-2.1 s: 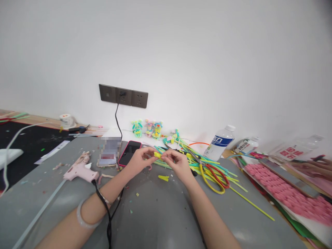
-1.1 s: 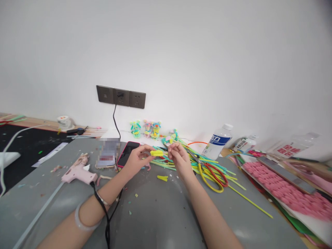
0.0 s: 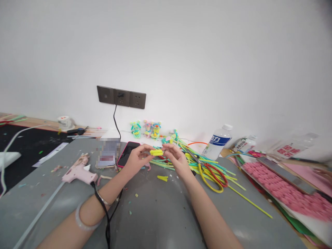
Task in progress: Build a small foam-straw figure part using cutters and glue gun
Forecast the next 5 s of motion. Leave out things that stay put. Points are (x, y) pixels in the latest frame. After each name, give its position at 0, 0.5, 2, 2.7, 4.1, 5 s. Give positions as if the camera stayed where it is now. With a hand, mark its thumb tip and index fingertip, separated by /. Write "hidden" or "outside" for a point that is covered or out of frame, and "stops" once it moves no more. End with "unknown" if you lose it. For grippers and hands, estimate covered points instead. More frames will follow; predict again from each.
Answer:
right hand: (165, 152)/(163, 147) (160, 156)/(160, 152) (160, 157)/(160, 155) stops

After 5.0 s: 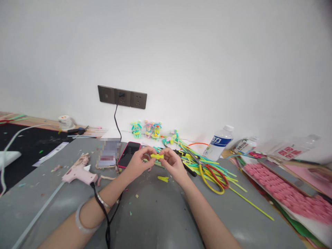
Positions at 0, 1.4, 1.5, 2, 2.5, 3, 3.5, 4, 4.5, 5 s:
yellow foam-straw bundle: (157, 157) (160, 156) (160, 156) (160, 153) (160, 153) (156, 154) (154, 150) (155, 152) (156, 155) (157, 156)
left hand: (156, 158)/(155, 157) (156, 159)/(160, 158) (156, 158)/(159, 159) (148, 150)/(150, 153) (151, 150)/(154, 149) (156, 157)/(156, 154) (154, 151)/(154, 151) (156, 153)/(155, 153) (158, 156)/(156, 155) (157, 157)/(155, 155)
right hand: (160, 158)/(160, 157) (160, 156)/(160, 156) (159, 157)/(159, 157) (162, 153)/(163, 153) (162, 154)/(163, 153) (159, 156)/(159, 153) (170, 149)/(168, 149) (166, 151)/(166, 149) (158, 157)/(159, 155) (158, 157)/(159, 156)

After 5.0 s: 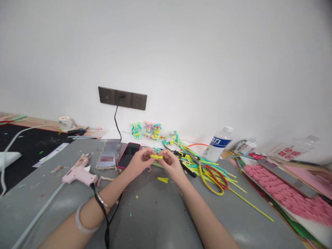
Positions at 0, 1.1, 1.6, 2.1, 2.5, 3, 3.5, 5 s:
right hand: (158, 158)/(159, 157) (160, 155)/(159, 155) (157, 160)/(157, 153) (162, 154)/(162, 155) (162, 156)/(160, 152) (163, 153)/(161, 156) (161, 154)/(159, 155) (97, 181)/(99, 173)

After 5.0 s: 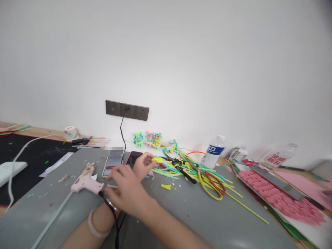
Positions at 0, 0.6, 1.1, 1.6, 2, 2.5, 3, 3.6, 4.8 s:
yellow foam-straw bundle: hidden (161, 166) (160, 165) (157, 159) (154, 155) (154, 154) (155, 157) stops
pink hot glue gun: (86, 182) (84, 177) (83, 166) (158, 150) (177, 157) (177, 158) stops
right hand: (109, 187)/(110, 180) (86, 186)/(93, 172) (85, 181)/(94, 161) (160, 155)/(147, 157) (180, 158)/(169, 162) (180, 158)/(170, 165) (178, 161)/(171, 171) (176, 162)/(169, 171) (178, 161)/(171, 170)

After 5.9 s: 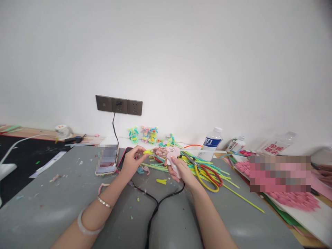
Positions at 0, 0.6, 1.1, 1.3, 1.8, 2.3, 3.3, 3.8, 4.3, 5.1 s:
yellow foam-straw bundle: (148, 152) (148, 152) (147, 151) (148, 151) (148, 153) (147, 153) (148, 151) (148, 152) (153, 157) (152, 157)
pink hot glue gun: (171, 154) (171, 154) (172, 153) (173, 153) (170, 155) (169, 155) (172, 154) (178, 148) (90, 138) (77, 180)
right hand: (172, 156)/(166, 166) (172, 156)/(166, 166) (172, 155)/(168, 164) (174, 155)/(168, 163) (171, 157)/(165, 166) (170, 158)/(165, 167) (172, 156)/(168, 166) (182, 149)/(171, 155) (90, 142)/(90, 151) (123, 189)/(122, 189)

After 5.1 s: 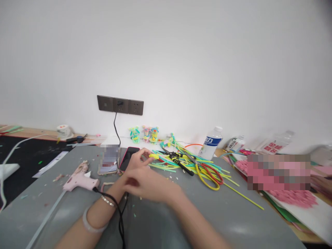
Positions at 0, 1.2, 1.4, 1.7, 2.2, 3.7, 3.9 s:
right hand: (126, 187)/(126, 187) (164, 162)/(164, 161) (163, 163)/(162, 160) (163, 164)/(160, 158) (158, 164)/(158, 166) (157, 160)/(162, 160) (154, 162)/(160, 163)

